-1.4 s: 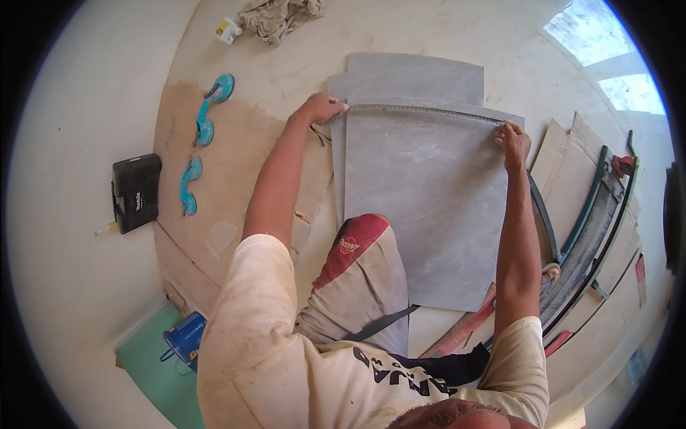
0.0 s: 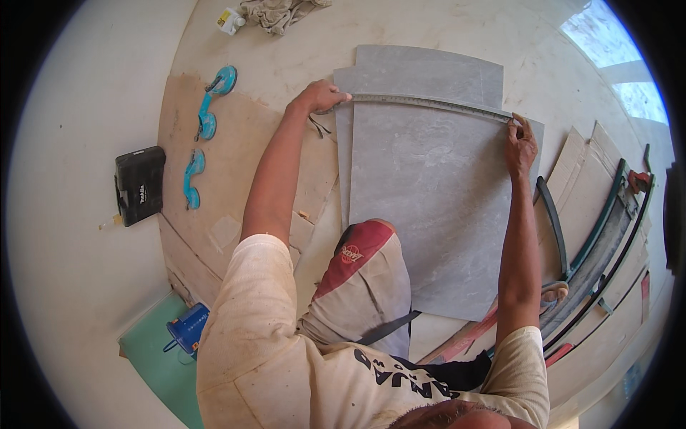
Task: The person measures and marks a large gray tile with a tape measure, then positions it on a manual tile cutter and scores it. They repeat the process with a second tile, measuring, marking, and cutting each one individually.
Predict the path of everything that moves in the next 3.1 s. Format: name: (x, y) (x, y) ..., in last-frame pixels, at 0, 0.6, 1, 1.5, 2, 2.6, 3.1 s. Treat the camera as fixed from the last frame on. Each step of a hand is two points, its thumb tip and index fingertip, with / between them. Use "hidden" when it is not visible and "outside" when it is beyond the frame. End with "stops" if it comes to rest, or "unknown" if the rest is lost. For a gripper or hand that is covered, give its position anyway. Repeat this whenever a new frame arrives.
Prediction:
right hand: (512, 122)/(515, 115) (506, 119)/(510, 112) (504, 118)/(506, 111) (507, 119)/(508, 112) (507, 124)/(508, 112) (504, 124)/(505, 122) (503, 124)/(503, 126)

